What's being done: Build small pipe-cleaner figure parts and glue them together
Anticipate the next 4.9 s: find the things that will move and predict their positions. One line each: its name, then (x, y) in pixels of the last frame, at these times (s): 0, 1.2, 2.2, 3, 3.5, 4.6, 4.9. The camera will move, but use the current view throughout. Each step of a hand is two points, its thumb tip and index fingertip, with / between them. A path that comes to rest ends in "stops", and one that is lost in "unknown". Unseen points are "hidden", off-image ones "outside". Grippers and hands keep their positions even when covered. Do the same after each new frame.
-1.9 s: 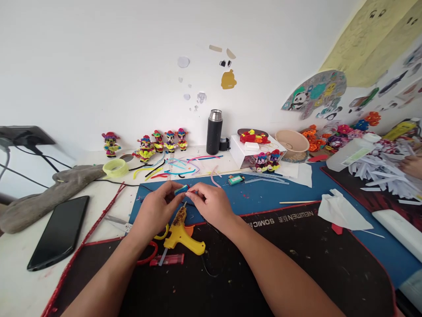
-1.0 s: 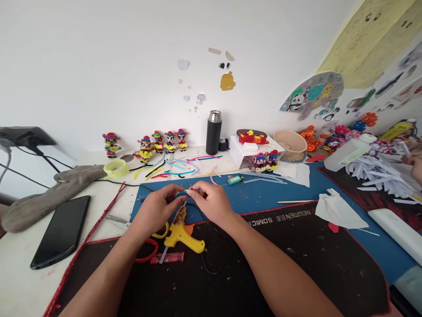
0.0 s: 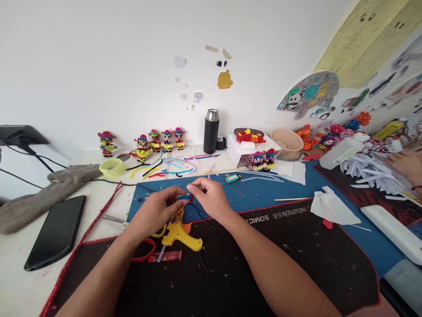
small pink, red and blue pipe-cleaner figure part: (187, 196) (190, 196) (187, 187) (191, 188) (185, 188) (180, 187) (180, 187)
left hand: (188, 198)/(187, 197) (189, 198)/(187, 196) (186, 190)/(182, 190) (194, 193)/(192, 185) (191, 189)/(188, 187) (183, 187)/(182, 184) (183, 187)/(182, 183)
right hand: (188, 186)/(189, 191) (187, 183)/(192, 190) (189, 180)/(194, 189) (191, 179)/(197, 189) (188, 182)/(193, 191) stops

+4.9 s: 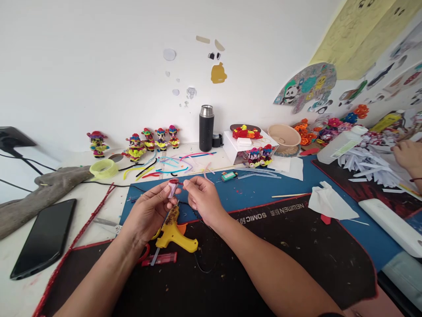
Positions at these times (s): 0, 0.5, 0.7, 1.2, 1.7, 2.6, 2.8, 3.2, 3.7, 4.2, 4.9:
left hand: (175, 188)/(175, 183) (176, 187)/(175, 184) (177, 187)/(176, 183) (170, 184)/(167, 182) (171, 187)/(169, 180) (170, 187)/(169, 182) (169, 187)/(169, 181) (168, 185)/(166, 180) (177, 190)/(175, 182) (184, 192)/(177, 185) (182, 192)/(179, 186)
right hand: (182, 180)/(187, 190) (181, 181)/(187, 190) (181, 180)/(186, 190) (180, 181)/(183, 189) (175, 185)/(180, 187) (175, 186)/(176, 194) (175, 184)/(178, 194) (176, 183)/(179, 193) (174, 188)/(177, 186) (176, 189)/(179, 188) (176, 189)/(180, 189)

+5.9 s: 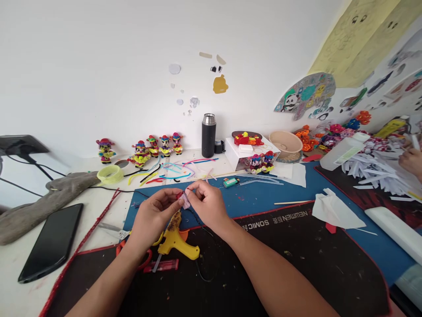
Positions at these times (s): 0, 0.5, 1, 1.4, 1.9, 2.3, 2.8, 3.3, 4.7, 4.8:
small pink, red and blue pipe-cleaner figure part: (185, 199) (185, 200) (184, 200) (172, 193) (160, 188) (155, 184) (172, 202) (172, 193) (168, 188) (168, 188)
yellow hot glue gun: (173, 239) (173, 239) (173, 239) (173, 239) (174, 239) (179, 228) (225, 197) (221, 197) (196, 186) (196, 186)
left hand: (185, 200)/(182, 193) (187, 200)/(183, 195) (186, 199)/(183, 195) (174, 191)/(171, 186) (163, 184)/(163, 181) (156, 182)/(157, 178) (175, 199)/(175, 194) (174, 193)/(173, 187) (169, 187)/(164, 184) (170, 188)/(165, 184)
right hand: (187, 191)/(187, 194) (186, 190)/(186, 190) (187, 190)/(187, 193) (181, 194)/(183, 198) (173, 263)/(182, 238) (181, 240)/(184, 231) (227, 198)/(215, 204) (217, 199)/(211, 203) (186, 190)/(194, 207) (185, 191)/(195, 207)

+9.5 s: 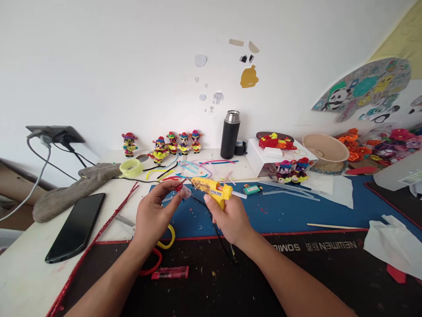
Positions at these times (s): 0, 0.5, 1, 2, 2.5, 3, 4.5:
small pink, red and blue pipe-cleaner figure part: (183, 191) (184, 191) (183, 191) (164, 180) (178, 188) (195, 200) (197, 202)
yellow hot glue gun: (216, 190) (216, 190) (216, 191) (189, 225) (181, 235) (183, 239) (183, 239)
left hand: (185, 191)/(180, 185) (185, 191)/(180, 184) (184, 192)/(179, 185) (164, 179)/(159, 173) (178, 187)/(173, 181) (197, 201)/(193, 195) (202, 203)/(195, 196)
right hand: (204, 195)/(214, 214) (205, 194)/(213, 214) (204, 196)/(212, 215) (185, 235)/(198, 228) (185, 250)/(193, 229) (198, 202)/(199, 192) (197, 205)/(197, 199)

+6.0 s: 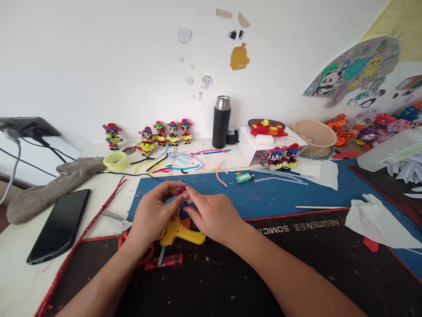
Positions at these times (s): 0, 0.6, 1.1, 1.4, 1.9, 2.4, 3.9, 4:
right hand: (186, 209)/(185, 187) (190, 201)/(185, 188) (193, 197)/(185, 187) (193, 197)/(186, 188) (192, 198)/(186, 187) (188, 198)/(188, 186) (189, 192)/(189, 199) (188, 193)/(189, 200)

